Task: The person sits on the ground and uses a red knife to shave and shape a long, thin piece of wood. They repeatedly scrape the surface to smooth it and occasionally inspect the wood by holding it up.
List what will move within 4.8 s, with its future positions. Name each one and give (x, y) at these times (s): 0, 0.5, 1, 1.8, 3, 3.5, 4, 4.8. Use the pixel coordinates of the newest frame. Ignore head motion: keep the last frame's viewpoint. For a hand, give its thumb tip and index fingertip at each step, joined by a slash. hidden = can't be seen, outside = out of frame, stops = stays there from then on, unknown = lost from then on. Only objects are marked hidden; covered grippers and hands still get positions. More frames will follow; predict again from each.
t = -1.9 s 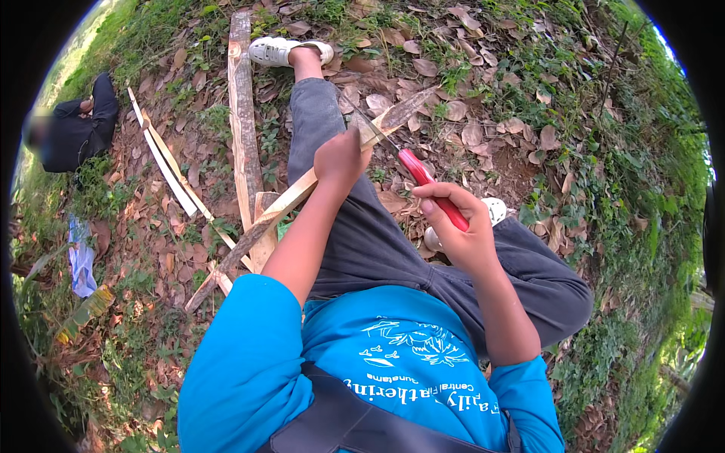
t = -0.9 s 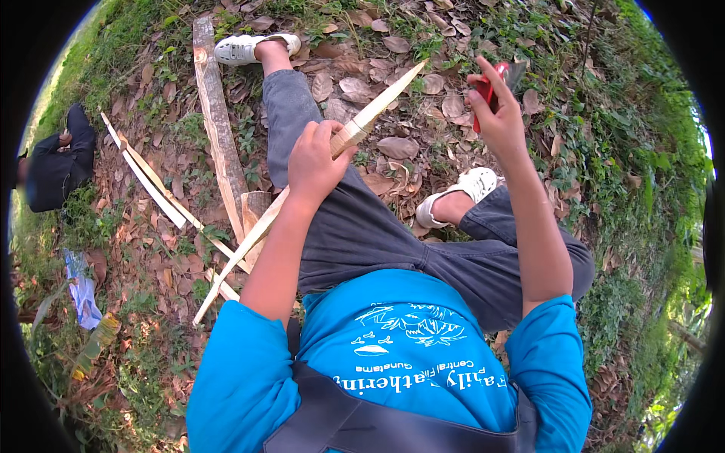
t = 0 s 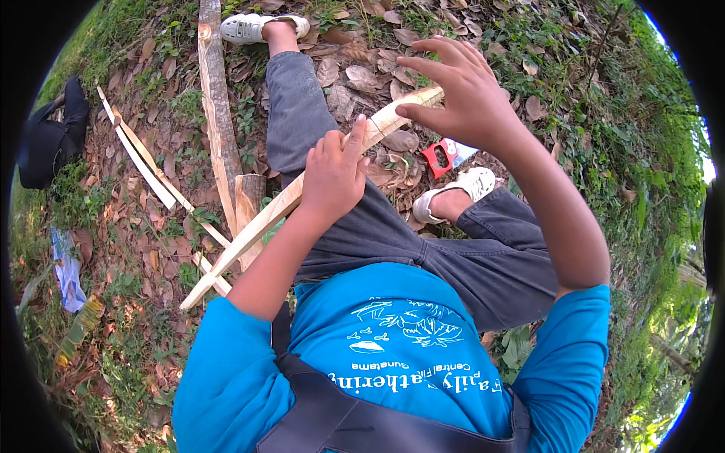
long curved wooden stave: (317, 177) (349, 178) (357, 243) (395, 220) (382, 233) (397, 214) (395, 200) (371, 204)
left hand: (363, 157)/(361, 119) (397, 173)/(384, 168) (400, 247)/(397, 230) unknown
right hand: (405, 97)/(411, 55) (424, 146)/(429, 127) (461, 224)/(470, 208) (457, 212)/(460, 184) (472, 208)/(471, 179) (453, 189)/(455, 164) (448, 176)/(452, 151) (438, 172)/(441, 149)

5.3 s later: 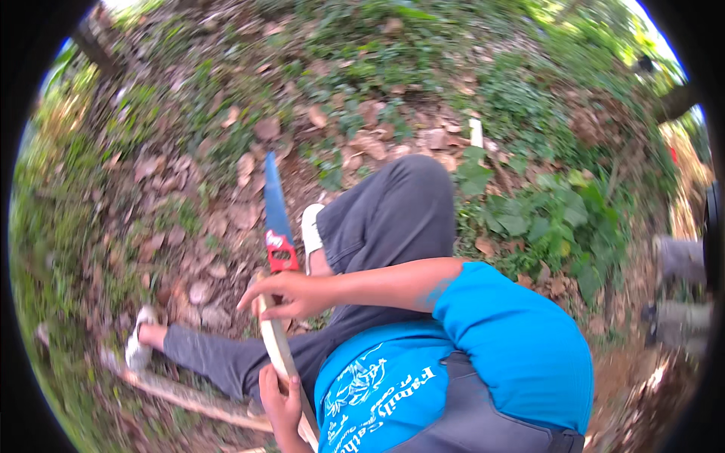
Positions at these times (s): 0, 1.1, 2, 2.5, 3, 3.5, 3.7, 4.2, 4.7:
long curved wooden stave: (285, 374) (296, 406) (284, 362) (288, 379) (289, 388) (285, 392) (279, 401) (190, 370) (194, 355)
left hand: (295, 377)/(277, 362) outside/(308, 452) outside outside outside (306, 373)/(257, 363) (293, 382)/(270, 379) (199, 344)/(188, 341) (201, 327)/(194, 321)
right hand: (265, 319)/(244, 310) (279, 314)/(245, 262) (273, 313)/(242, 269) (271, 317)/(241, 273) (272, 318)/(240, 274) (269, 315)/(240, 272) (254, 318)/(224, 277) (184, 270)/(173, 234) (238, 259)/(236, 240)

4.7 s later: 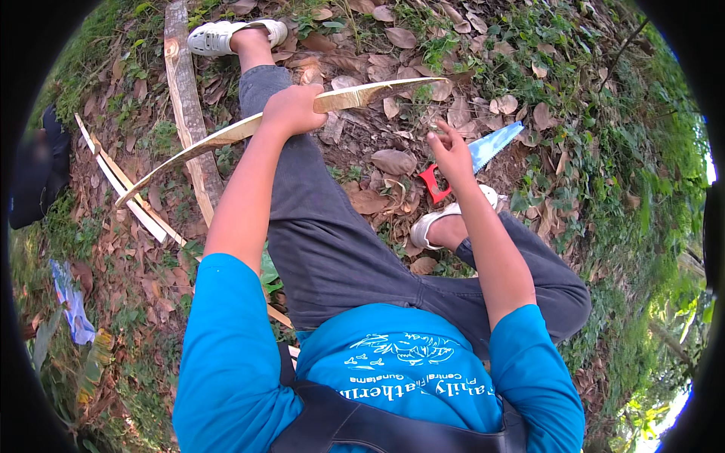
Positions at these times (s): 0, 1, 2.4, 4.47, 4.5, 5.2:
red-handled hand saw: (476, 156) (499, 174) (525, 222) (478, 190) (469, 181) (386, 117)
long curved wooden stave: (272, 118) (313, 67) (303, 89) (287, 98) (280, 102) (263, 110)
left hand: (319, 113)/(318, 99) (310, 82)/(306, 73) (314, 90)/(313, 73) (319, 96)/(309, 85) (321, 93)/(311, 80) (341, 77)/(329, 69)
right hand: (426, 135)/(439, 122) (445, 176)/(456, 179) (482, 247)/(477, 254) (412, 227)/(438, 212) (416, 224)/(442, 201) (404, 174)/(419, 133)

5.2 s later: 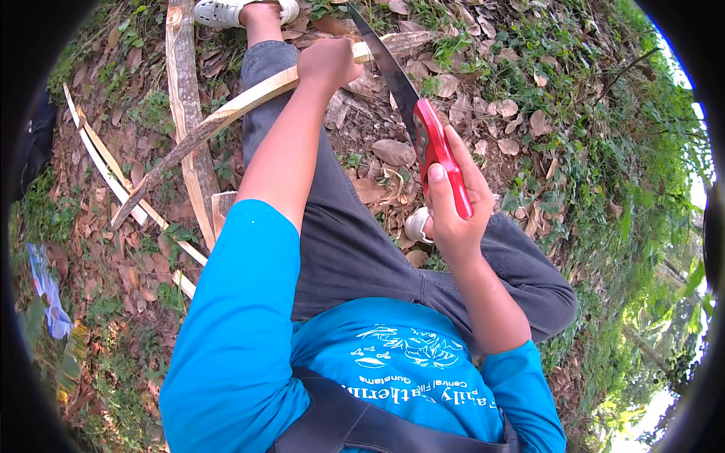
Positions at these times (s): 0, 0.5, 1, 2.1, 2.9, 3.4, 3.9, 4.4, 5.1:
red-handled hand saw: (417, 106) (382, 56) (421, 129) (389, 82) (377, 73) (413, 115) (359, 41) (380, 85) (377, 61)
long curved wooden stave: (270, 87) (269, 90) (271, 87) (265, 87) (260, 83) (262, 84) (265, 94) (255, 89) (252, 98)
left hand: (355, 63)/(344, 54) (359, 63)/(345, 55) (356, 62)/(347, 52) (352, 64)/(343, 63) (337, 54)/(327, 46) (335, 47)/(324, 39) (339, 59)/(331, 57) (336, 51)/(322, 39) (333, 54)/(318, 48)
right hand: (431, 164)/(447, 127) (392, 101)/(406, 75) (431, 195)/(450, 152) (395, 137)/(411, 102) (383, 126)/(400, 92) (425, 176)/(441, 137) (362, 81)/(378, 49) (387, 141)/(401, 106) (394, 113)/(404, 78)

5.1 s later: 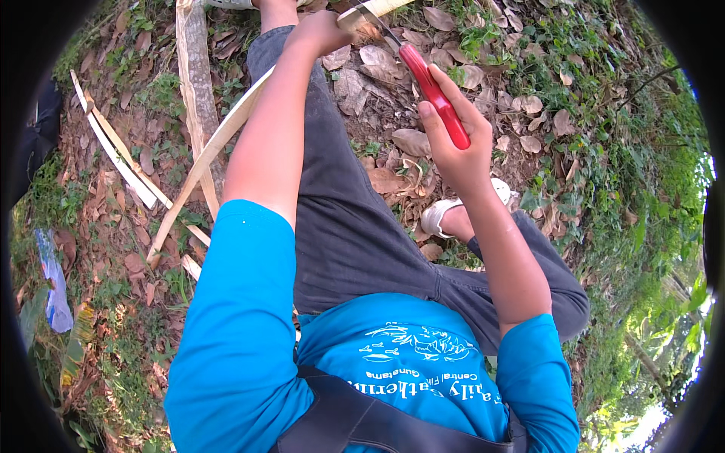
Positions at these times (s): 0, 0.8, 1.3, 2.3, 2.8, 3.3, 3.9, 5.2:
red-handled hand saw: (403, 48) (411, 91) (441, 114) (390, 81) (393, 98) (435, 135) (400, 97) outside
long curved wooden stave: (266, 82) (271, 92) (273, 96) (271, 105) (276, 111) (277, 108) (258, 128) (195, 150)
left hand: (353, 37)/(336, 30) (360, 53)/(342, 45) (361, 48)/(343, 46) (357, 63)/(337, 56) (353, 68)/(346, 63) (362, 72)/(355, 63) (369, 77)/(354, 64) (266, 246)/(227, 239)
right hand: (420, 105)/(433, 68) (422, 148)/(437, 111) (460, 185)/(475, 136) (407, 146)/(420, 104) (403, 164)/(419, 121) (449, 207)/(468, 163) (425, 153)/(436, 111) (410, 17)/outside

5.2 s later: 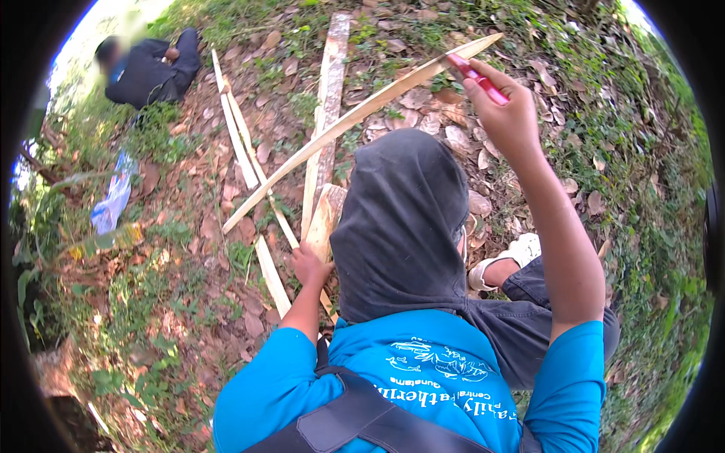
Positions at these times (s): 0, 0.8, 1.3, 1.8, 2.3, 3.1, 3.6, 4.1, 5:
red-handled hand saw: (455, 61) (457, 83) (501, 136) (519, 147) (511, 139) (513, 161) (518, 144) (526, 164) (530, 174)
long curved wooden stave: (357, 114) (422, 98) (421, 133) (432, 134) (420, 137) (423, 125) (419, 125) stops
short thick log block: (323, 224) (475, 136) stops
left hand: (330, 261)/(300, 241) (417, 174)/(429, 145) (385, 154)/(381, 143) (386, 150)/(390, 123) (396, 106)/(395, 86) (481, 142)/(482, 130) (491, 145)/(488, 131) stops
right hand: (464, 81)/(467, 63) (463, 110)/(466, 93) (503, 168)/(510, 150) (511, 169)/(520, 156) (507, 162)/(518, 148) (506, 188)/(518, 176) (515, 163)/(526, 154) (530, 180)/(538, 171) (534, 191)/(542, 180)

